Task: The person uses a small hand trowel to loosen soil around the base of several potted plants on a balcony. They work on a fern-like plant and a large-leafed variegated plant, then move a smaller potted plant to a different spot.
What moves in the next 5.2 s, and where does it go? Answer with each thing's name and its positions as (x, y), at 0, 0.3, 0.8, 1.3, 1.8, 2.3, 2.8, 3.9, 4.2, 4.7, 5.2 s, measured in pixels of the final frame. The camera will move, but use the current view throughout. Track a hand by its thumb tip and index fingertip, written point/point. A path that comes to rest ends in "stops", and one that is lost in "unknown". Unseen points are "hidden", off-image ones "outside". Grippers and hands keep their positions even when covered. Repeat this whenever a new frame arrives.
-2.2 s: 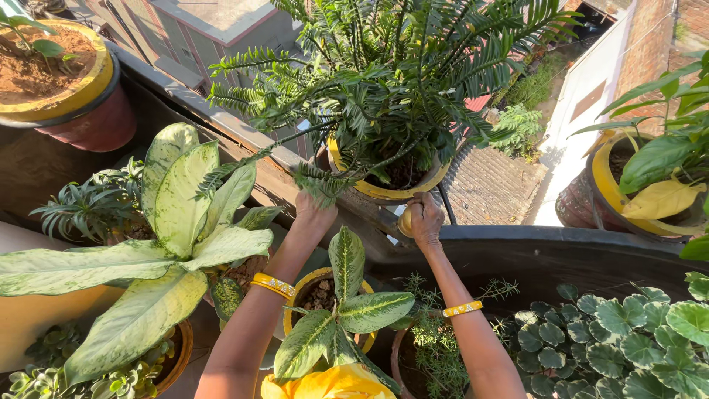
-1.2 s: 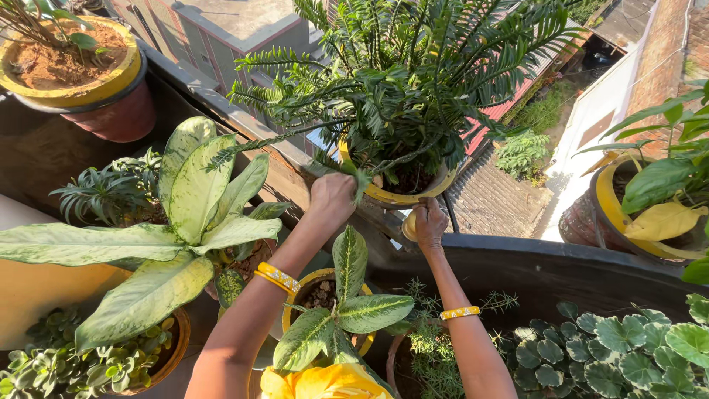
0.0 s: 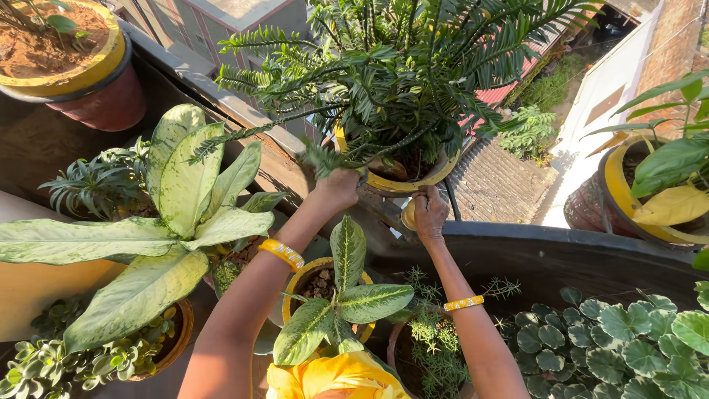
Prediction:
small metal hand trowel: (363, 176) (360, 186) (364, 178) (364, 182) (364, 176) (365, 167) (368, 192) (361, 243) (306, 280) (244, 334) (240, 303)
left hand: (352, 188)/(352, 181) (350, 207)/(357, 183) (353, 195)/(353, 189) (362, 199)/(361, 181) (350, 193)/(353, 183) (349, 191)/(353, 173) (349, 233)/(348, 203) (358, 296)/(348, 285) (300, 337)/(286, 311) outside/(223, 362) (237, 365)/(224, 343)
right hand: (423, 194)/(421, 190) (423, 194)/(421, 189) (421, 194)/(419, 189) (419, 191)/(418, 187) (422, 195)/(420, 189) (421, 192)/(419, 188) (424, 190)/(420, 186) (412, 247)/(409, 234) (303, 313)/(306, 300) (245, 365)/(242, 365) (248, 331)/(251, 335)

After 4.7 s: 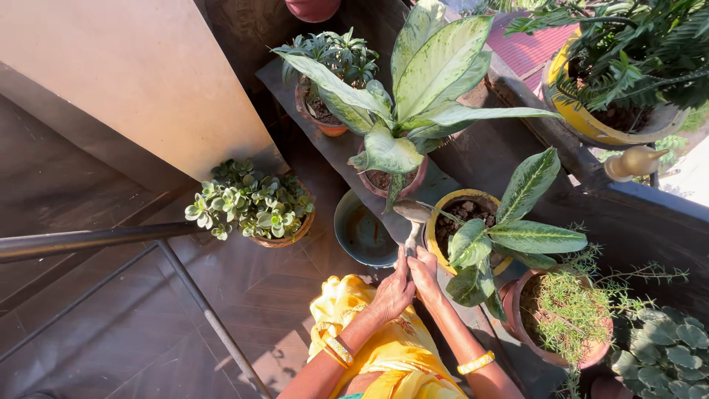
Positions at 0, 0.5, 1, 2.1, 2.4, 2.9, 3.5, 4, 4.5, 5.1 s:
small metal hand trowel: (414, 228) (397, 207) (401, 225) (381, 209) (392, 203) (395, 193) (399, 194) (387, 202) (371, 198) (387, 203)
left hand: (410, 283)/(393, 245) (400, 253)/(388, 232) (400, 204)/(420, 182) (373, 162)/(375, 115) (381, 157)/(368, 114) (375, 143)/(375, 119) (376, 143)/(374, 120) (371, 145)/(373, 127) (372, 146)/(372, 126) (367, 140)/(367, 117)
right hand: (404, 256)/(402, 255) (397, 233)/(399, 237) (393, 231)/(395, 235) (370, 224)/(372, 228) (381, 212)/(382, 214) (390, 209)/(397, 207) (390, 213)/(393, 218) (382, 198)/(383, 203) (360, 205)/(363, 211) (382, 213)/(386, 218)

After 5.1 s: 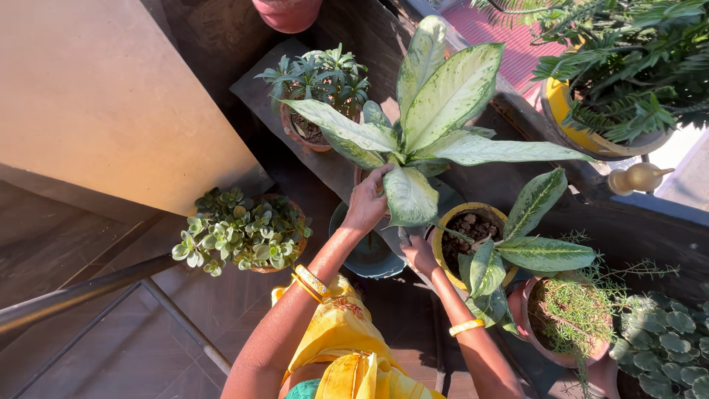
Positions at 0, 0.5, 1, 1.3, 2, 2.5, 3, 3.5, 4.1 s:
small metal hand trowel: (402, 233) (397, 243) (411, 231) (398, 234) (428, 230) (425, 231) (430, 227) (421, 229) (416, 240)
right hand: (399, 244)/(403, 249) (392, 230)/(392, 235) (408, 240)/(412, 241) (394, 240)/(397, 243) (422, 237)/(428, 235) (418, 237)/(420, 244) (424, 233)/(431, 241) (418, 234)/(417, 236) (411, 229)/(412, 235)

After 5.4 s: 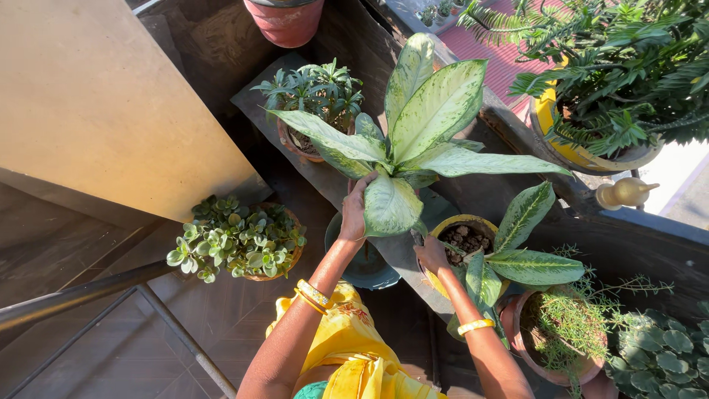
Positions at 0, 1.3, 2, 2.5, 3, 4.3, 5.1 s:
small metal hand trowel: (417, 235) (419, 229) (417, 204) (414, 208) (421, 203) (417, 205) (413, 213)
left hand: (386, 201)/(376, 174) (381, 198)/(373, 173) (365, 208)/(358, 191) (366, 200)/(364, 186) (373, 206)/(366, 187) (369, 213)/(380, 175) (366, 209)/(383, 173)
right hand: (410, 243)/(417, 243) (413, 232)/(411, 235) (405, 220)/(406, 218) (404, 233)/(411, 223) (408, 208)/(407, 211) (404, 225)/(409, 225) (395, 233)/(394, 231)

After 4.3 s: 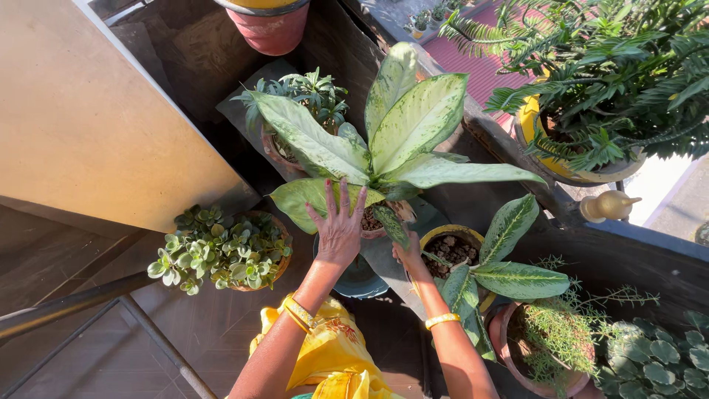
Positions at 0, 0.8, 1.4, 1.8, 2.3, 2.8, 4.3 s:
small metal hand trowel: (403, 216) (400, 223) (378, 226) (399, 223) (379, 222) hidden (399, 209)
left hand: (351, 225)/(362, 188) (349, 221)/(366, 185) (341, 216)/(362, 185) (339, 217)/(364, 186) (341, 218)/(361, 186) (344, 219)/(362, 186) (358, 232)/(361, 184)
right hand: (390, 236)/(395, 236) (381, 244)/(381, 242) (375, 227)/(373, 228) (381, 246)/(389, 235) (374, 226)/(379, 226) (392, 213)/(386, 221) (392, 232)/(401, 203)

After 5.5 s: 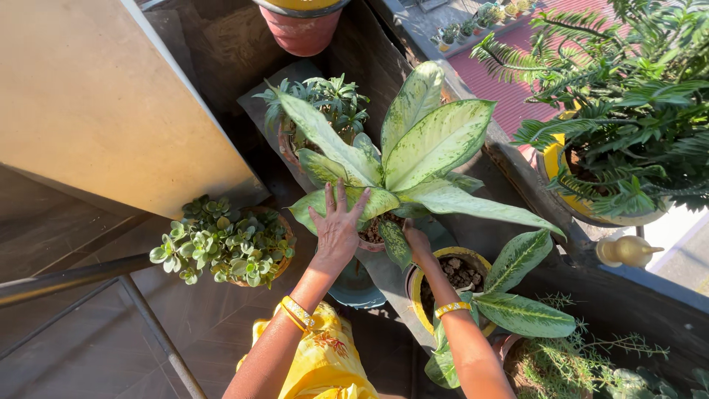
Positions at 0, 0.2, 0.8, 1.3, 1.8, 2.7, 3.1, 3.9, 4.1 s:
small metal hand trowel: (405, 223) (406, 226) (415, 223) (407, 222) (402, 217) (399, 218) (414, 216) (396, 250) (389, 255)
left hand: (366, 234)/(368, 190) (351, 224)/(370, 188) (353, 228)/(367, 189) (364, 236)/(368, 188) (368, 239)/(365, 186) (355, 230)/(367, 190) (353, 228)/(368, 190) (350, 234)/(359, 195) (335, 240)/(350, 203)
right hand: (406, 213)/(397, 234) (391, 242)/(402, 215) (413, 227)/(402, 239) (410, 212)/(403, 223) (392, 220)/(403, 215) (401, 228)/(409, 209) (420, 230)/(420, 201) (389, 276)/(398, 254) (379, 257)/(378, 256)

